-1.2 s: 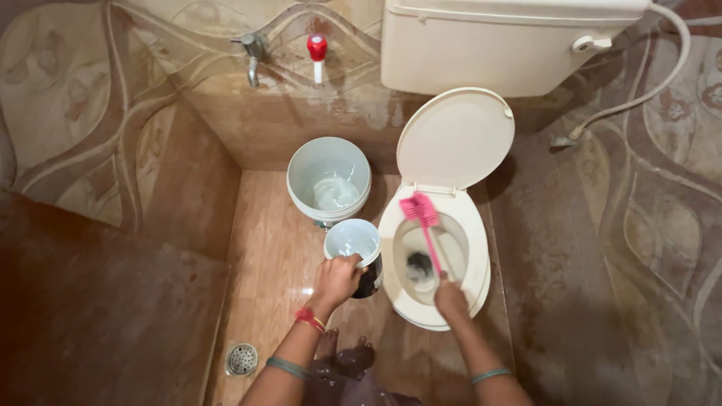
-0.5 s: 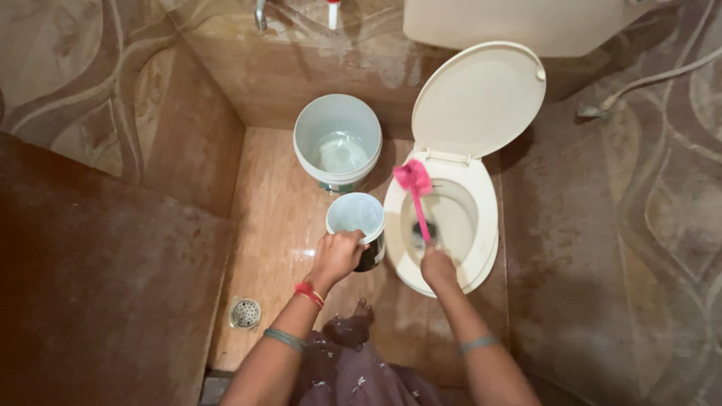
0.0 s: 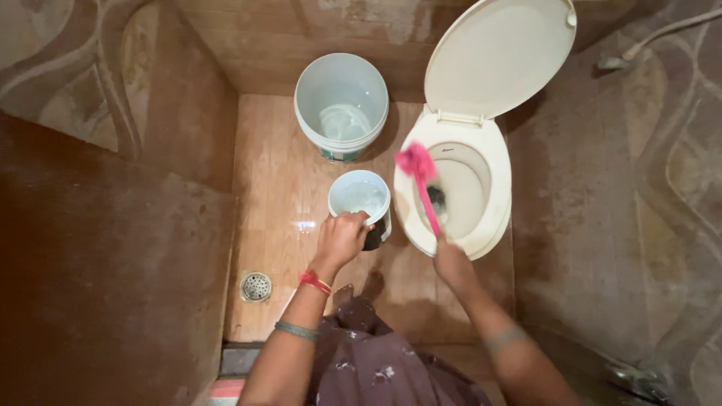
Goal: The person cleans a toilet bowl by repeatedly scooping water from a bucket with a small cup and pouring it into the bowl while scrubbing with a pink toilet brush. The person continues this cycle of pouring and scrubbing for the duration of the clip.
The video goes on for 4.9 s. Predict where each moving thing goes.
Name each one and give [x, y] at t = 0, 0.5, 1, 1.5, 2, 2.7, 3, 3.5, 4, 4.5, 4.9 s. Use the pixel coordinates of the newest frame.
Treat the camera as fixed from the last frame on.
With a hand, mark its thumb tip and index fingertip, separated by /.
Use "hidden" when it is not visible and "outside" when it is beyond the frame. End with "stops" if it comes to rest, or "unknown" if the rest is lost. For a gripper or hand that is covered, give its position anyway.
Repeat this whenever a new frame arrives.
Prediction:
pink toilet brush: [424, 195] [429, 231] [441, 247] [443, 268] [464, 270] [448, 247] [460, 270] [464, 271] [462, 293] [487, 299] [532, 257]
small white and dark cup: [361, 205] [357, 219] [368, 223] [371, 224] [373, 224] [374, 225] [377, 221] [380, 226] [397, 229] [403, 237] [416, 227]
left hand: [370, 226]/[364, 223] [365, 239]/[360, 234] [376, 245]/[370, 241] [379, 245]/[375, 240] [382, 245]/[376, 242] [383, 243]/[378, 239] [385, 245]/[382, 241] [388, 248]/[382, 245] [403, 252]/[397, 246] [405, 259]/[403, 251] [417, 253]/[417, 250]
right hand: [441, 241]/[441, 241] [451, 293]/[452, 273] [467, 309]/[469, 297] [481, 323]/[477, 309] [505, 342]/[498, 315] [472, 313]/[470, 286] [490, 339]/[487, 310] [486, 331]/[490, 316] [485, 348]/[488, 359] [499, 360]/[504, 344] [524, 311]/[534, 297]

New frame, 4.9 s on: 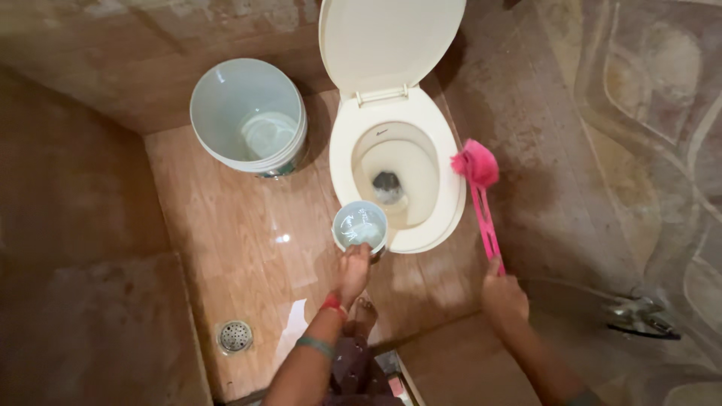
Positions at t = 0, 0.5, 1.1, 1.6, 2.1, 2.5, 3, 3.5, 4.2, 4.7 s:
pink toilet brush: [486, 219] [483, 196] [437, 189] [429, 209] [417, 188] [422, 194] [415, 182] [405, 198] [420, 205] [427, 196]
small white and dark cup: [360, 229] [374, 218] [367, 229] [375, 224] [375, 223] [375, 225] [372, 224] stops
left hand: [369, 256]/[368, 253] [379, 247]/[382, 236] [373, 253]/[373, 251] [381, 248]/[382, 252] [382, 249]/[384, 251] [382, 247]/[382, 250] [381, 247]/[380, 250] [383, 247]/[377, 251] [383, 251]/[378, 254] [379, 252]/[376, 254]
right hand: [494, 279]/[500, 259] [501, 273]/[503, 244] [458, 253]/[458, 232] [432, 255]/[435, 240] [425, 243]/[428, 223] [425, 246]/[431, 227] [441, 223]/[439, 202] [426, 223]/[418, 215] [444, 217]/[436, 215] [431, 202]/[429, 201]

